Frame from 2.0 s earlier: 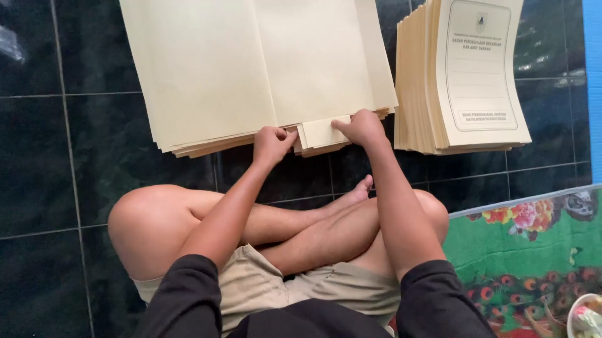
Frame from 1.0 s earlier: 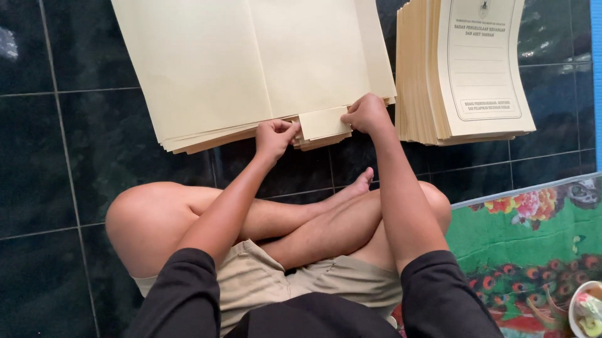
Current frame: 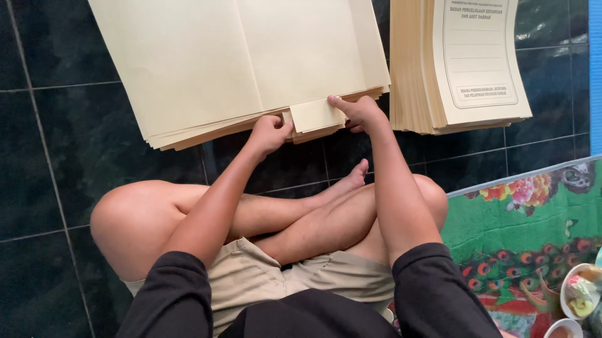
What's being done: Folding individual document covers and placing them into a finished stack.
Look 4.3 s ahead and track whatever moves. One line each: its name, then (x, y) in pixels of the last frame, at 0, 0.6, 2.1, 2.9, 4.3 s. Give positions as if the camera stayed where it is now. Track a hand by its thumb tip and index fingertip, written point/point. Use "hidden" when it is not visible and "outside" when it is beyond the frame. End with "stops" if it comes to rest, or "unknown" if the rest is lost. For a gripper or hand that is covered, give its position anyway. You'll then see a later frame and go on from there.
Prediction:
left hand: (290, 124)/(287, 133) (288, 124)/(285, 131) (287, 124)/(289, 132) (290, 128)/(286, 132) (312, 114)/(307, 103)
right hand: (332, 101)/(352, 112) (345, 115)/(348, 113) (337, 120)/(338, 118) (346, 88)/(348, 109) (411, 71)/(416, 65)

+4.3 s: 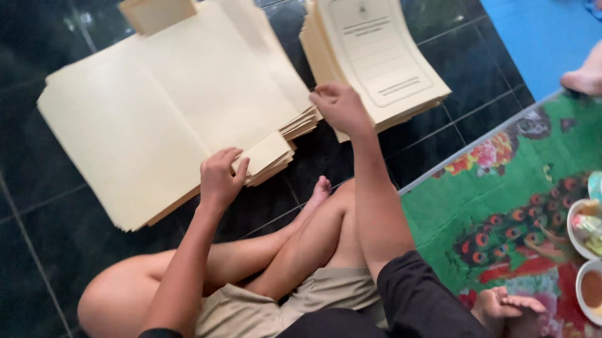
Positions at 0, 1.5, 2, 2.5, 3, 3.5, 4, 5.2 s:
cream printed document folder: (378, 52) (378, 52) (380, 53) (379, 52) (309, 64) (202, 79) (203, 81) (190, 87)
left hand: (249, 160)/(244, 152) (378, 108)/(369, 117) (375, 111)/(364, 112) (371, 110)/(365, 112) (268, 115)/(271, 113) (205, 173)/(184, 163) (228, 175)/(217, 158) (268, 184)/(262, 182)
right hand: (310, 98)/(317, 91) (426, 60)/(414, 65) (432, 58)/(421, 65) (425, 59)/(415, 66) (365, 64)/(362, 70) (275, 125)/(295, 112) (277, 121)/(287, 104) (233, 117)/(234, 116)

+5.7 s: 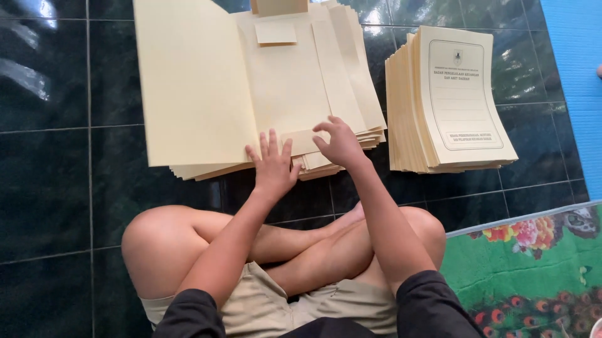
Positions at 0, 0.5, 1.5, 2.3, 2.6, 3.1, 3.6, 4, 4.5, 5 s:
cream printed document folder: (249, 86) (255, 93) (251, 96) (259, 111) (268, 119) (270, 115) (243, 118) (243, 116) (257, 104) (267, 103)
left hand: (299, 166)/(289, 142) (296, 164)/(282, 139) (315, 165)/(302, 126) (311, 179)/(334, 167) (302, 208)/(333, 198) (315, 192)/(337, 182) (327, 179)/(326, 154) (319, 173)/(309, 135) (310, 166)/(311, 135) (319, 184)/(306, 143)
right hand: (315, 139)/(313, 132) (330, 137)/(342, 124) (359, 127)/(366, 115) (360, 123)/(354, 113) (378, 115)/(369, 111) (370, 101)/(358, 105) (339, 126)/(342, 115) (344, 125)/(344, 115) (352, 130)/(349, 122) (366, 159)/(376, 143)

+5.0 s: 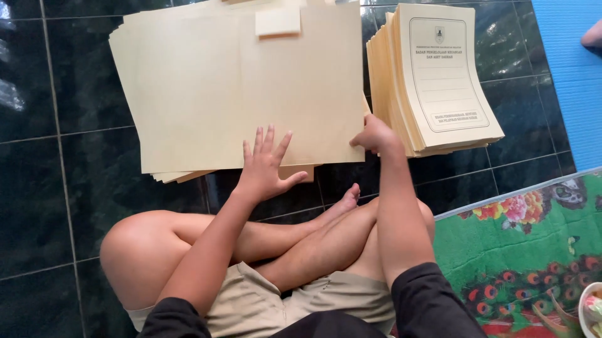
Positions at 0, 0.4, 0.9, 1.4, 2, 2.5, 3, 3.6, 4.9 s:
cream printed document folder: (246, 94) (242, 104) (250, 113) (252, 122) (255, 117) (254, 128) (255, 124) (247, 118) (238, 91)
left hand: (306, 176)/(290, 133) (304, 188)/(284, 148) (287, 169)/(283, 144) (284, 169)/(278, 145) (284, 165)/(280, 145) (279, 166)/(278, 145) (283, 166)/(278, 143) (282, 177)/(277, 148) (271, 158)/(272, 139)
right hand: (354, 146)/(363, 129) (302, 132)/(304, 113) (286, 105)/(287, 89) (272, 90)/(269, 70) (266, 90)/(255, 52) (272, 78)/(250, 46) (272, 81)/(271, 41) (277, 117)/(289, 94) (329, 136)/(332, 118)

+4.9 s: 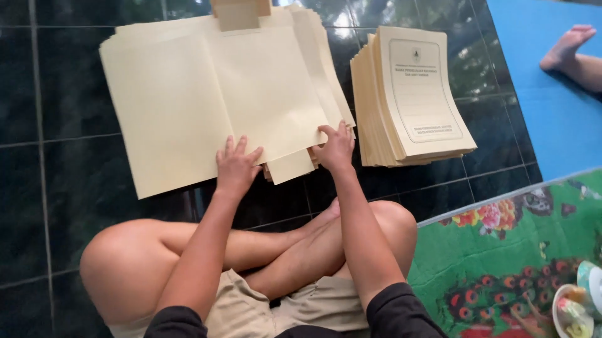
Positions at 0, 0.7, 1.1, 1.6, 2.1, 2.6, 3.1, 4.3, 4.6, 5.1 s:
cream printed document folder: (226, 105) (197, 107) (197, 107) (197, 107) (197, 107) (197, 107) (197, 107) hidden hidden hidden
cream printed document folder: (423, 91) (423, 91) (423, 91) (414, 107) (369, 107) (291, 105) (284, 119) (248, 114) (235, 120) (230, 110)
left hand: (259, 168)/(260, 150) (297, 161)/(298, 155) (402, 155)/(390, 161) (404, 149)/(383, 139) (340, 150)/(334, 132) (259, 169)/(250, 151) (253, 166)/(246, 154) (227, 166)/(238, 171) (235, 168)/(253, 188) (248, 166)/(258, 170)
right hand: (315, 148)/(319, 130) (425, 118)/(409, 113) (491, 158)/(476, 155) (481, 150)/(469, 145) (472, 129)/(458, 129) (340, 126)/(352, 120) (323, 139)/(340, 125) (288, 165)/(293, 144) (293, 150)/(300, 151) (282, 186)/(287, 154)

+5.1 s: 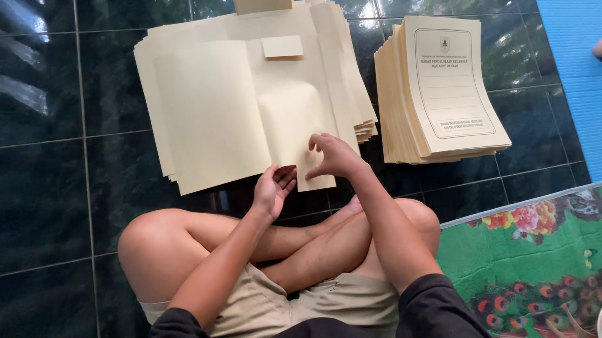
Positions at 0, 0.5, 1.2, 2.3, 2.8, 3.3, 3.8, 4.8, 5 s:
cream printed document folder: (259, 108) (249, 105) (244, 104) (253, 113) (253, 112) (253, 112) (251, 112) (277, 121) (289, 123)
left hand: (275, 162)/(284, 166) (257, 158)/(274, 158) (246, 155)/(260, 162) (304, 186)/(297, 167) (301, 181)/(296, 162) (299, 182)/(296, 159) (304, 184)/(295, 156) (333, 219)/(341, 202) (328, 224)/(343, 218)
right hand: (307, 181)/(313, 150) (303, 171)/(304, 141) (333, 143)/(342, 125) (327, 160)/(347, 142) (332, 159)/(347, 141) (338, 151)/(350, 136) (352, 127)/(356, 131) (386, 102)/(380, 101) (424, 94)/(414, 90)

